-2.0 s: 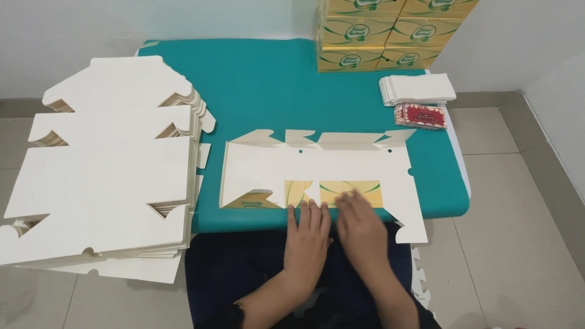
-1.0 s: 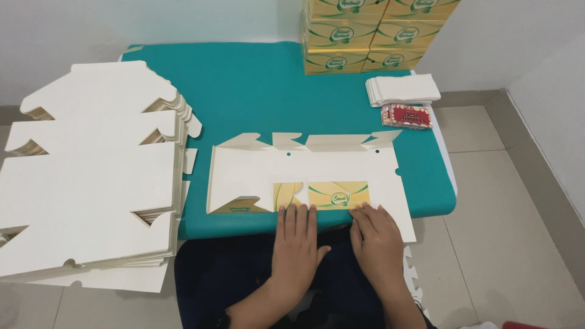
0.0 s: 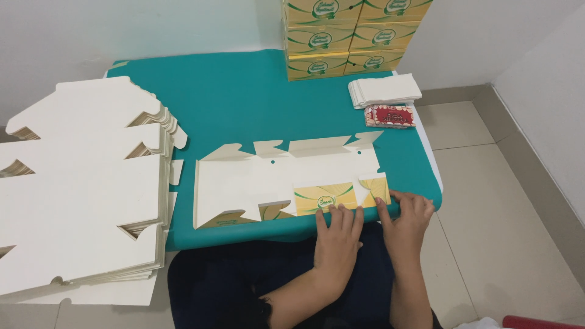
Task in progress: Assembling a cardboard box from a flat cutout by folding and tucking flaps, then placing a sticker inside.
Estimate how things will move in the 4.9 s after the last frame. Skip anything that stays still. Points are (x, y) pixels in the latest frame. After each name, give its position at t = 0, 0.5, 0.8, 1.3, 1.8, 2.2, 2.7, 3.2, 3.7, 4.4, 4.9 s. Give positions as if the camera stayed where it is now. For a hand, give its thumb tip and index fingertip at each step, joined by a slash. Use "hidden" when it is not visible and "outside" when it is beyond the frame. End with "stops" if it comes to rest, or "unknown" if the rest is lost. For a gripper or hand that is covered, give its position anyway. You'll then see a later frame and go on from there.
yellow and white cardboard snack box: (292, 181) (293, 180) (283, 151) (276, 138) (278, 138) (278, 139) (273, 139) (272, 138) (270, 140) (277, 130) (281, 128)
left hand: (360, 244)/(359, 206) (314, 202)/(326, 179) (310, 175)/(315, 168) (314, 162)/(312, 157) (314, 164)/(312, 158) (314, 165)/(314, 158) (314, 164)/(313, 159) (315, 163)/(313, 157) (257, 180)/(246, 164) (287, 163)/(285, 162) (300, 158)/(301, 156)
right hand: (378, 200)/(391, 193) (391, 209)/(388, 201) (360, 177)/(361, 170) (343, 158)/(340, 153) (349, 157)/(348, 151) (346, 158)/(343, 151) (334, 162)/(327, 152) (332, 165)/(323, 152) stops

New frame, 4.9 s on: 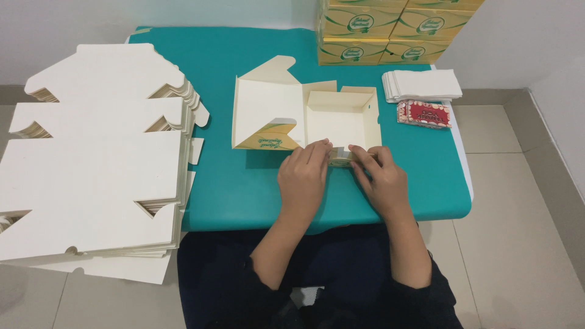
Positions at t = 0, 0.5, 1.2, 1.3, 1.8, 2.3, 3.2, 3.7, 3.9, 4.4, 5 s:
yellow and white cardboard snack box: (311, 116) (313, 115) (315, 125) (316, 128) (313, 119) (310, 113) (326, 112) stops
left hand: (329, 151)/(330, 149) (342, 158)/(340, 152) (318, 175)/(318, 173) (313, 177)/(312, 173) (343, 198)/(320, 162) (307, 182)/(308, 174) (306, 172)/(304, 169) (307, 171)/(303, 167) (305, 171)/(301, 167) (299, 168)/(296, 167) (293, 163)/(289, 161)
right hand: (354, 162)/(352, 148) (355, 162)/(352, 149) (391, 155)/(387, 129) (391, 156)/(384, 132) (370, 171)/(363, 154) (346, 170)/(345, 147) (343, 155)/(342, 149) (328, 161)/(323, 152) (326, 162)/(321, 153) (322, 165)/(318, 153) (320, 165)/(319, 156)

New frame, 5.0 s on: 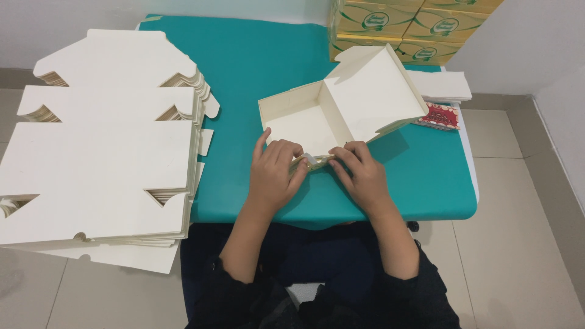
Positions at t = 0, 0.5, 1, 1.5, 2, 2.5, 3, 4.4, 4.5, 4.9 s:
yellow and white cardboard snack box: (338, 106) (339, 105) (340, 105) (338, 105) (331, 116) (324, 125) (327, 127) (301, 116) (300, 117) (312, 117)
white folded paper napkin: (442, 84) (442, 84) (442, 84) (442, 84) (442, 84) (442, 84) (441, 81) (437, 83) (439, 81) (341, 105)
left hand: (305, 157)/(301, 155) (308, 158)/(309, 156) (313, 160)/(312, 159) (316, 161)/(316, 159) (267, 130)/(271, 115) (290, 130)/(292, 125) (294, 124)/(297, 134) (275, 121)/(276, 135) (272, 116)/(278, 109) (274, 121)/(280, 108)
right hand: (331, 160)/(331, 151) (331, 160)/(331, 151) (333, 159)/(329, 150) (334, 158)/(330, 152) (350, 158)/(344, 158) (403, 113)/(401, 109) (414, 91)/(417, 85) (421, 93)/(418, 86) (423, 90)/(421, 83) (341, 118)/(337, 108)

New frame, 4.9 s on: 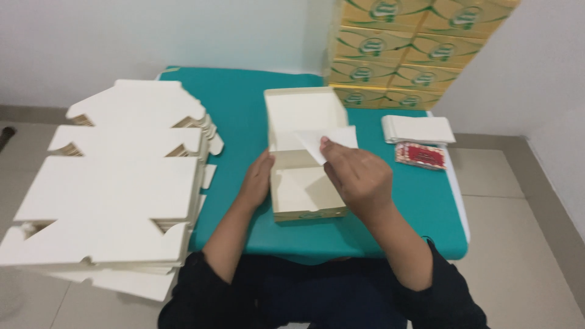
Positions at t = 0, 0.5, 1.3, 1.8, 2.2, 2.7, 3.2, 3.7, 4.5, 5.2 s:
yellow and white cardboard snack box: (306, 154) (309, 152) (303, 151) (305, 151) (308, 155) (309, 159) (309, 158) (314, 152) (319, 150) (319, 150)
white folded paper napkin: (327, 144) (295, 186) (308, 174) stops
red thank-you sticker: hidden hidden (416, 152) (416, 151) (363, 147) (304, 202) (304, 203) (310, 180) stops
left hand: (271, 156)/(278, 145) (276, 155)/(282, 143) (276, 152)/(285, 143) (278, 151)/(287, 147) (274, 155)/(283, 150) (275, 155)/(284, 146) (276, 155)/(282, 144) (270, 120)/(282, 112) (291, 141)/(286, 113) (290, 140)/(286, 112)
right hand: (326, 156)/(321, 147) (292, 199)/(291, 192) (426, 164)/(421, 153) (429, 166)/(425, 167) (390, 151)/(370, 143) (309, 195)/(308, 195) (315, 196)/(313, 183) (366, 102)/(345, 108) (361, 140)/(360, 121) (362, 140)/(359, 120)

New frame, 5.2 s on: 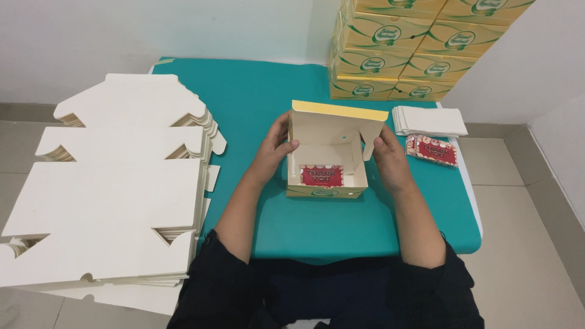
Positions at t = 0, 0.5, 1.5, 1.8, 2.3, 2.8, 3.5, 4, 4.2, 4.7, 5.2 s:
yellow and white cardboard snack box: (331, 149) (331, 152) (327, 146) (327, 145) (326, 144) (325, 144) (324, 143) (326, 142) (325, 143) (327, 142) (296, 108)
left hand: (301, 141)/(294, 109) (298, 145)/(295, 109) (282, 145)/(300, 119) (294, 143)/(300, 122) (307, 160)/(301, 124) (306, 165)/(300, 123) (307, 164)/(300, 124) (304, 154)/(296, 118) (302, 159)/(285, 118) (294, 147)/(281, 138) (285, 139)/(259, 117)
right hand: (376, 138)/(372, 116) (374, 144)/(369, 120) (370, 149)/(359, 128) (373, 157)/(356, 131) (350, 160)/(343, 144) (349, 161)/(341, 145) (351, 157)/(342, 148) (357, 147)/(358, 121) (348, 153)/(356, 123) (357, 154)/(370, 145) (319, 129)/(318, 116)

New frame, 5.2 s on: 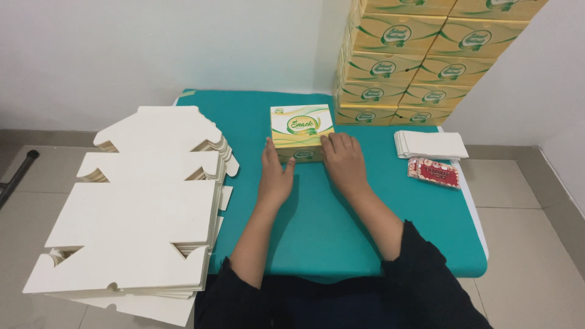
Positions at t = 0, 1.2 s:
yellow and white cardboard snack box: (302, 132) (308, 97)
left hand: (291, 160)/(268, 140) (301, 130)/(284, 112)
right hand: (324, 150)/(323, 139) (316, 137)/(322, 115)

